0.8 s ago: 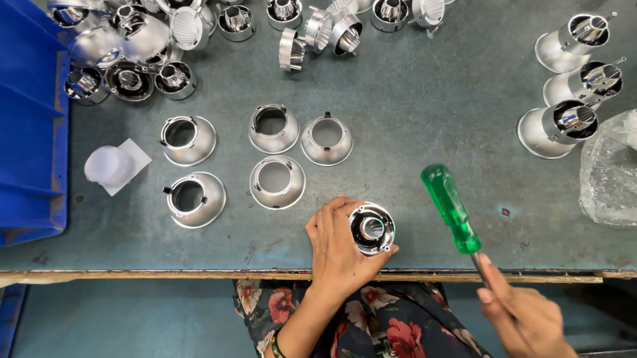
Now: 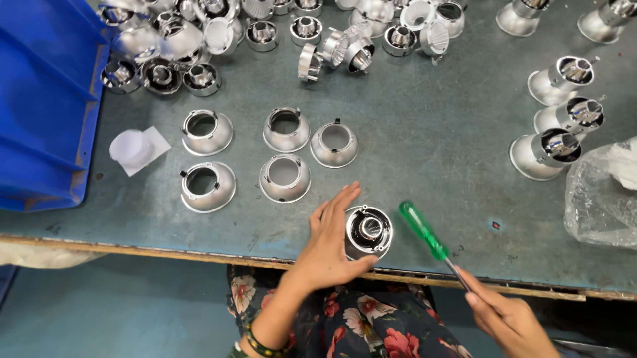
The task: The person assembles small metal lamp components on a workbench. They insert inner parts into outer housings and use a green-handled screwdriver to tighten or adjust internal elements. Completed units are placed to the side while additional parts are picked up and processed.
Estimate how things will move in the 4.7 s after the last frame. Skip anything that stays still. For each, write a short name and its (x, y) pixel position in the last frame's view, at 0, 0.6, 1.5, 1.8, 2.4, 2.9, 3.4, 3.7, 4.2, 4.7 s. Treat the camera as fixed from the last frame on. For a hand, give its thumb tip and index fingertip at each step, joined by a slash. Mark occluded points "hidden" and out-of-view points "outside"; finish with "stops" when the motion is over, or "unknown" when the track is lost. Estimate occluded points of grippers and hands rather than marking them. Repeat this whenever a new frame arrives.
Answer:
green-handled screwdriver: (439, 251) (406, 271) (407, 252) (400, 249) (433, 251) (393, 244) (415, 247) (452, 256) (419, 233) (434, 207)
assembled silver lamp unit with chrome insert: (367, 233) (373, 213) (368, 230) (355, 231) (354, 231) (352, 229) (365, 223) (357, 220) stops
left hand: (375, 261)/(357, 191) (385, 240)/(358, 189) (386, 250)/(360, 203) (372, 252)/(348, 206) (368, 252)/(344, 207) (366, 250)/(342, 205) (382, 246)/(354, 198) (375, 250)/(341, 184) (373, 251)/(345, 189) (372, 250)/(346, 189)
right hand: (471, 302)/(458, 272) (450, 308)/(428, 277) (448, 306)/(443, 286) (430, 301)/(427, 269) (439, 300)/(441, 274) (418, 297)/(412, 264) (433, 294)/(432, 265) (470, 287)/(470, 262) (455, 275)/(450, 254) (452, 256)/(448, 224)

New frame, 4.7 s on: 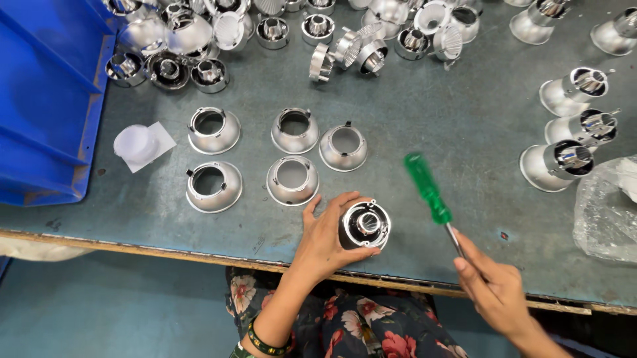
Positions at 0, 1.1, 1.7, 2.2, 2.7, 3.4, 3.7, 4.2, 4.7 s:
green-handled screwdriver: (441, 214) (458, 200) (479, 203) (478, 186) (475, 191) (480, 191) (475, 191) (460, 180) (452, 184)
assembled silver lamp unit with chrome insert: (364, 225) (478, 188) (516, 172) stops
silver conical lamp housing: (343, 147) (343, 147) (343, 147) (348, 145) (392, 223) (388, 225) (387, 219) stops
chrome inner reflector insert: (320, 63) (320, 63) (320, 63) (320, 63) (320, 63) (320, 63) (320, 63) (342, 110) (367, 166)
left hand: (378, 256)/(354, 194) (469, 206)/(466, 160) (355, 155)/(347, 118) (348, 162)/(350, 108) (404, 233)/(386, 190) (392, 244)/(395, 199) (388, 223)/(392, 173) (335, 52)/(338, 30) (379, 190)/(361, 138)
right hand: (458, 264)/(454, 232) (446, 247)/(444, 218) (460, 247)/(463, 219) (463, 231)/(460, 208) (460, 235)/(457, 212) (464, 236)/(461, 213) (461, 236)/(458, 213) (450, 225)/(447, 202) (429, 235)/(437, 208)

